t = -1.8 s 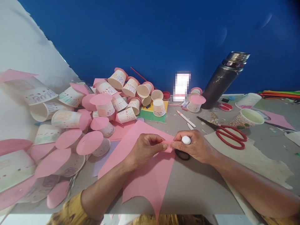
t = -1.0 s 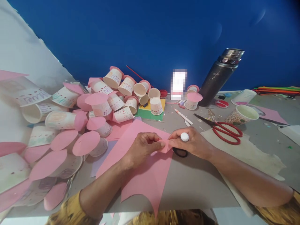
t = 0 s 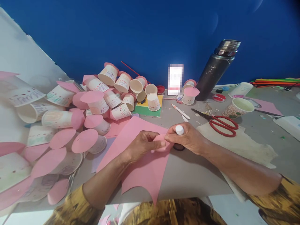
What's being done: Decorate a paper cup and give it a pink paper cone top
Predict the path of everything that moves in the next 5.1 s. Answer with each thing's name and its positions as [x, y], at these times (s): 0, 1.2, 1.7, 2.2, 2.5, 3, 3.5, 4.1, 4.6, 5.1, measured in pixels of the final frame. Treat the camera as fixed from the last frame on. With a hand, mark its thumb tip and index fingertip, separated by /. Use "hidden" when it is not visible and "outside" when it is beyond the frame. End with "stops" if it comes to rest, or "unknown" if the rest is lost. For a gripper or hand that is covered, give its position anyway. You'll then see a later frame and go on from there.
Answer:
pink paper cone: [162, 142] [162, 135] [162, 138] [162, 138] [163, 140] [162, 139] [162, 141] [162, 140] [162, 137] [160, 142]
white glue stick: [180, 130] [182, 130] [177, 128] [173, 135] [172, 137] [172, 137] [172, 139] [171, 141] [178, 136] [176, 141]
left hand: [168, 143]/[161, 149] [162, 133]/[161, 135] [164, 136]/[161, 142] [163, 135]/[159, 141] [166, 137]/[163, 142] [165, 137]/[162, 143] [167, 139]/[164, 144] [164, 137]/[160, 142] [162, 133]/[157, 138] [162, 137]/[159, 143]
right hand: [163, 138]/[168, 143] [163, 136]/[168, 139] [163, 135]/[168, 136] [171, 140]/[170, 138] [171, 140]/[169, 137] [172, 140]/[169, 137] [172, 140]/[169, 137] [173, 142]/[168, 137] [165, 138]/[167, 142] [164, 143]/[169, 147]

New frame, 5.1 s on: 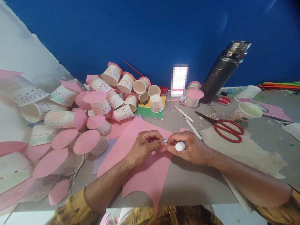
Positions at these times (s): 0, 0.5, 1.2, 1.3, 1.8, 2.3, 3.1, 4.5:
pink paper cone: [164, 146] [162, 146] [164, 134] [164, 134] [155, 124] [156, 123] [160, 122] [171, 121]
white glue stick: [180, 146] [182, 141] [187, 129] [186, 127] [201, 104] [195, 109] stops
left hand: [165, 142]/[162, 147] [165, 137]/[161, 147] [156, 130]/[158, 135] [158, 133]/[160, 134] [154, 127]/[151, 132] [152, 126]/[149, 127] [152, 126]/[154, 124] [157, 103]/[151, 95]
right hand: [167, 148]/[172, 151] [167, 145]/[172, 148] [170, 136]/[176, 140] [171, 135]/[174, 138] [192, 104]/[193, 109] [189, 113]/[192, 113] [165, 127]/[168, 129] [178, 118]/[180, 124]

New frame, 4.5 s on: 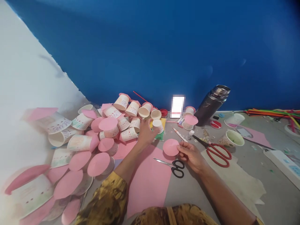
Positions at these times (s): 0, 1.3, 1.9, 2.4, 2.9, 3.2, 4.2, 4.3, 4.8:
pink paper cone: [171, 148] [177, 144] [175, 144] [172, 141] [159, 161] [160, 159] [156, 151] [156, 151] [160, 150]
white glue stick: [190, 134] [190, 134] [190, 134] [190, 134] [190, 134] [191, 132] [163, 155] stops
decorated white paper cup: [157, 126] [158, 146] [159, 141] stops
left hand: [160, 129]/[154, 121] [151, 151]/[160, 137] [151, 144]/[149, 132] [158, 147]/[159, 141] [150, 147]/[162, 147] [149, 146]/[161, 146] [146, 151]/[157, 141] [150, 150]/[157, 141] [155, 148]/[159, 144]
right hand: [177, 146]/[179, 150] [183, 142]/[183, 144] [181, 143]/[182, 144] [179, 147]/[178, 148] [192, 140]/[194, 136] [189, 134]/[191, 134] [159, 154]/[161, 153] stops

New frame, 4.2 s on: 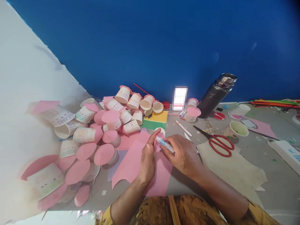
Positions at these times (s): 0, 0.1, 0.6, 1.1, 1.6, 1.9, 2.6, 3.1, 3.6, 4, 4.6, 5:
pink paper cone: [158, 141] [159, 141] [161, 140] [161, 139] [164, 139] [162, 139] [162, 142] stops
white glue stick: [165, 144] [165, 144] [167, 144] [168, 144] [171, 142] [168, 145] [169, 143] [171, 141] [168, 144] [171, 143] [169, 145] [167, 146]
left hand: [149, 141]/[159, 132] [152, 140]/[159, 132] [158, 138]/[161, 134] [159, 140]/[162, 139] [158, 142]/[161, 141] [159, 140]/[161, 147] [160, 142]/[165, 142] [158, 145]/[160, 136] [157, 140]/[161, 136] [158, 144]/[157, 134] [158, 143]/[161, 140] [158, 142]/[159, 142]
right hand: [162, 144]/[163, 143] [163, 143]/[163, 142] [163, 143]/[166, 143] [164, 143]/[166, 142] [166, 142]/[169, 142] [165, 144]/[165, 143] [166, 143]/[166, 140] [167, 141]/[167, 138] [165, 144]/[165, 142] [167, 142]/[167, 139] [166, 144]/[167, 143] [164, 145]/[165, 145]

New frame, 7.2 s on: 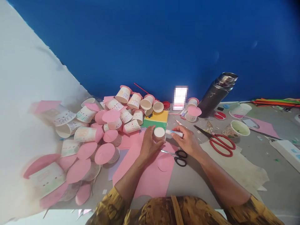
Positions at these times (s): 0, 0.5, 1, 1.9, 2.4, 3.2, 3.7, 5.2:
pink paper cone: [165, 162] [165, 162] [165, 162] [165, 162] [165, 162] [163, 164] [161, 149] [161, 133]
white glue stick: [174, 133] [171, 124] [161, 125] [174, 133] [159, 131] [184, 125] [181, 129] [191, 123]
left hand: [163, 141]/[157, 126] [162, 142]/[162, 130] [162, 143]/[163, 136] [164, 142]/[162, 130] [163, 142]/[162, 135] [161, 155]/[158, 156] [153, 150]/[159, 147] [152, 131]/[152, 129]
right hand: [173, 133]/[173, 132] [167, 124]/[167, 126] [159, 129]/[157, 129] [170, 136]/[168, 135] [157, 134]/[155, 134] [182, 129]/[183, 126] [180, 134]/[179, 129] [165, 131]/[166, 129]

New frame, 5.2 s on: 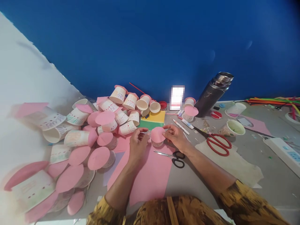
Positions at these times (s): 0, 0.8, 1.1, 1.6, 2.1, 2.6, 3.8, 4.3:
pink paper cone: [158, 134] [157, 135] [159, 135] [157, 134] [149, 130] [154, 130] [181, 127] [176, 120]
decorated white paper cup: [157, 143] [159, 142] [160, 143] [159, 144] [161, 136] [177, 138] [215, 132] [217, 124]
left hand: [149, 133]/[148, 130] [158, 137]/[157, 128] [161, 140]/[156, 125] [162, 142]/[148, 121] [155, 135]/[141, 117] [144, 130]/[147, 117] unknown
right hand: [161, 132]/[163, 130] [166, 140]/[164, 131] [170, 138]/[166, 130] [170, 136]/[167, 130] [164, 138]/[162, 143] [172, 137]/[172, 147] [178, 137]/[187, 148] [173, 126]/[182, 135]

